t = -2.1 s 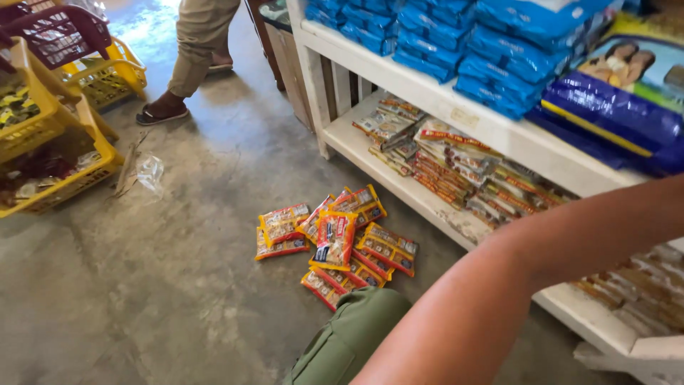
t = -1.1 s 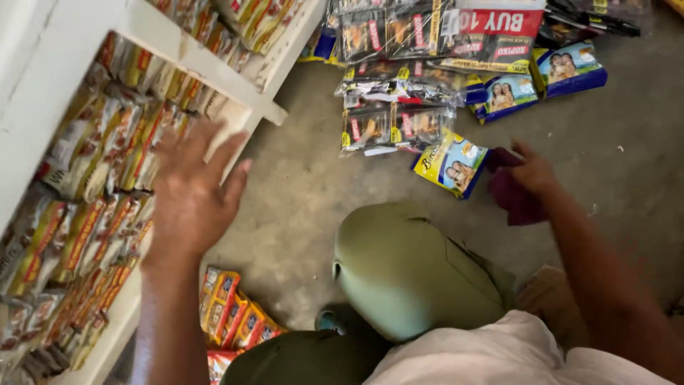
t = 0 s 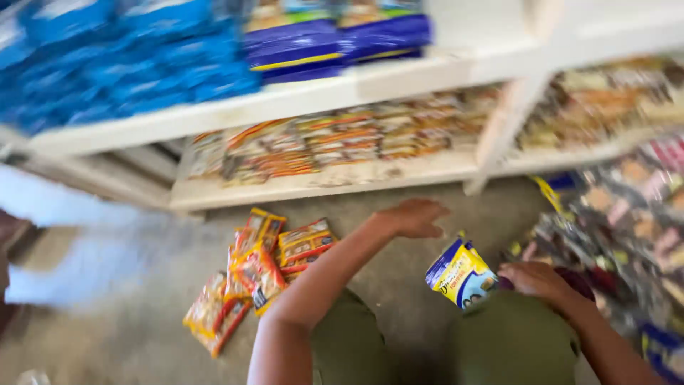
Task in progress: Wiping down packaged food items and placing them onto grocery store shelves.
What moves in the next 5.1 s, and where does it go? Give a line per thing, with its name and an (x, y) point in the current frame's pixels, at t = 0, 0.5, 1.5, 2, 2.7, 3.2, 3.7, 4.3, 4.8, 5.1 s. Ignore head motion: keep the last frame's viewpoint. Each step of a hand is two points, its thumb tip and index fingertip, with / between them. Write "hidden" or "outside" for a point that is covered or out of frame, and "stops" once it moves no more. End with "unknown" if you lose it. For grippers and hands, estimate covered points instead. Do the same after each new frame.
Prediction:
maroon cloth: (566, 282) (528, 159) (503, 154) (471, 172) (492, 141) (431, 196) (461, 132) (507, 123) (496, 72) (404, 166)
yellow and blue Birch Tree sachet strip: (462, 274) (426, 205) (418, 231) (420, 222) (433, 201) (456, 152) (436, 171) (441, 142) (431, 139) (376, 155)
left hand: (442, 236)/(450, 215) (391, 208)/(395, 154) (402, 218)/(420, 225) (421, 216)/(424, 220) (403, 138)/(441, 135) (398, 150)/(428, 125) (405, 145)/(427, 126) (373, 118)/(433, 99) (428, 135)/(436, 115) (385, 135)/(398, 132)
right hand: (504, 287)/(503, 282) (485, 176)/(461, 180) (459, 162)/(461, 142) (445, 167)/(448, 160) (487, 79)/(486, 58) (396, 169)/(414, 128) (431, 109)/(457, 74) (471, 117)/(481, 109) (464, 86)/(498, 71) (387, 181)/(401, 135)

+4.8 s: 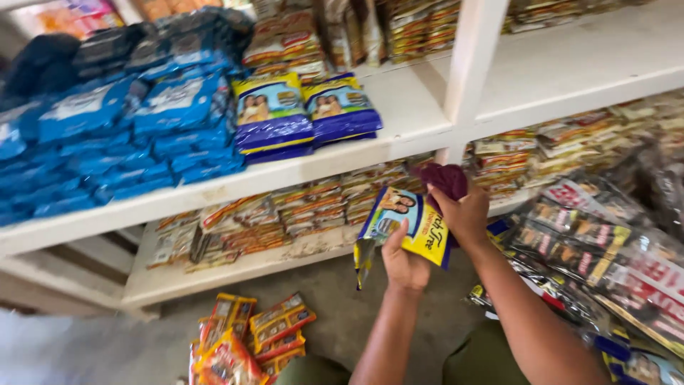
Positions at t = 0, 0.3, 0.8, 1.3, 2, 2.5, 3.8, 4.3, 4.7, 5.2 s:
maroon cloth: (444, 182) (388, 246) (450, 213) (478, 199) (454, 180) (385, 218) (466, 200) (396, 228) (427, 247) (435, 222)
yellow and blue Birch Tree sachet strip: (404, 228) (359, 242) (399, 225) (439, 230) (403, 237) (406, 281) (422, 236) (364, 222) (388, 229) (398, 235)
left hand: (402, 225)/(406, 210) (366, 227)/(375, 224) (391, 222)/(394, 217) (420, 267)/(422, 276) (377, 223)/(403, 213) (381, 233)/(396, 226) (435, 243)/(436, 240) (383, 224)/(407, 223) (363, 223)/(381, 217) (354, 225)/(389, 218)
right hand: (424, 190)/(445, 181) (375, 259)/(384, 223) (437, 203)/(441, 200) (470, 196)/(469, 192) (460, 175)/(452, 168) (363, 222)/(376, 198) (460, 184)/(463, 185) (375, 236)/(393, 219) (407, 242)/(402, 241) (421, 213)/(418, 217)

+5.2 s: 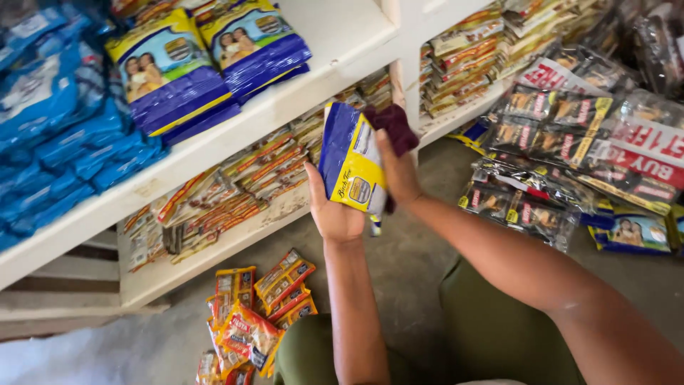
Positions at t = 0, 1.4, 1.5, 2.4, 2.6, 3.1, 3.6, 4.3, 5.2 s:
maroon cloth: (393, 134) (426, 130) (394, 157) (391, 147) (396, 173) (410, 147) (358, 136) (399, 173) (385, 173)
yellow and blue Birch Tree sachet strip: (353, 163) (372, 170) (341, 165) (338, 163) (345, 163) (379, 155) (333, 178) (355, 157) (346, 149)
left hand: (299, 166)/(337, 146) (322, 173)/(348, 146) (322, 174)/(348, 144) (300, 166)/(337, 141) (284, 174)/(320, 140) (373, 188)/(382, 159) (323, 165)/(349, 141) (347, 156)/(356, 147) (334, 161)/(333, 152)
right hand: (374, 128)/(375, 132) (441, 62)/(424, 79) (378, 114)/(374, 132) (356, 136)/(364, 149) (376, 114)/(387, 136) (390, 82)/(396, 102) (338, 141)/(352, 128) (376, 123)/(381, 127) (353, 130)/(371, 134)

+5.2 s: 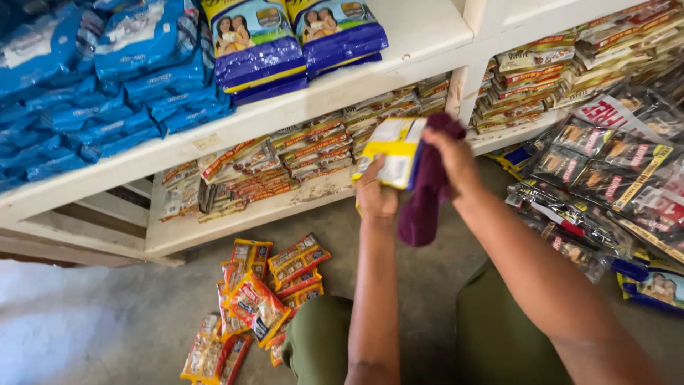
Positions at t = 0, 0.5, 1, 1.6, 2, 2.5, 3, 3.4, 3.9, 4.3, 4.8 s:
maroon cloth: (427, 182) (441, 165) (421, 207) (438, 256) stops
yellow and blue Birch Tree sachet strip: (391, 153) (390, 153) (370, 161) (403, 159) (413, 186) (416, 183) (438, 168) (371, 153) (381, 174) (391, 168) (408, 173)
left hand: (377, 161)/(377, 153) (385, 156)/(379, 148) (359, 160)/(353, 156) (373, 162)/(390, 150) (334, 155)/(379, 135) (407, 193)/(389, 150) (431, 176)/(422, 167) (341, 152)/(343, 151) (330, 157)/(331, 155) (352, 160)/(345, 151) (359, 162)/(344, 147)
right hand: (409, 134)/(421, 142) (415, 137)/(427, 142) (393, 203)/(405, 209) (422, 184)/(416, 148) (429, 177)/(420, 168) (429, 164)/(427, 158) (470, 121)/(469, 125) (440, 190)/(430, 181) (443, 224)/(440, 209) (451, 207)/(443, 194) (475, 164)/(447, 141)

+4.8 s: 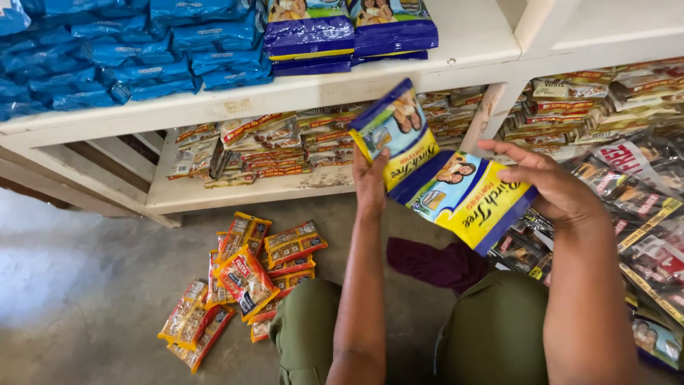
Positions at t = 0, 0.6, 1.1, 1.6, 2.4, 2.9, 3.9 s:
yellow and blue Birch Tree sachet strip: (433, 171) (451, 160) (475, 137) (406, 161) (453, 186) outside (391, 6)
left hand: (386, 151)/(373, 134) (420, 162)/(423, 151) (405, 148)/(401, 131) (381, 157)/(417, 144) (431, 155)/(400, 143) outside outside
right hand: (505, 174)/(480, 147) (475, 154)/(495, 130) (480, 155)/(502, 132) (442, 176)/(440, 150) (470, 155)/(461, 167) outside outside

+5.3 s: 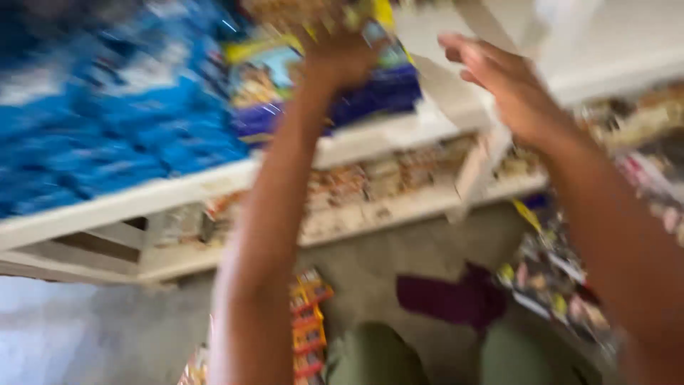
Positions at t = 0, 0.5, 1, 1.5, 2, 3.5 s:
yellow and blue Birch Tree sachet strip: (532, 207) (532, 207) (532, 207) (532, 207) (532, 207) (503, 255)
bundle of black Kopiko coffee sachets: (577, 267) (577, 267) (577, 267) outside outside outside
right hand: (478, 62)/(452, 58) outside outside (508, 263)/(507, 249) (622, 334)/(627, 333) (506, 275)/(514, 265)

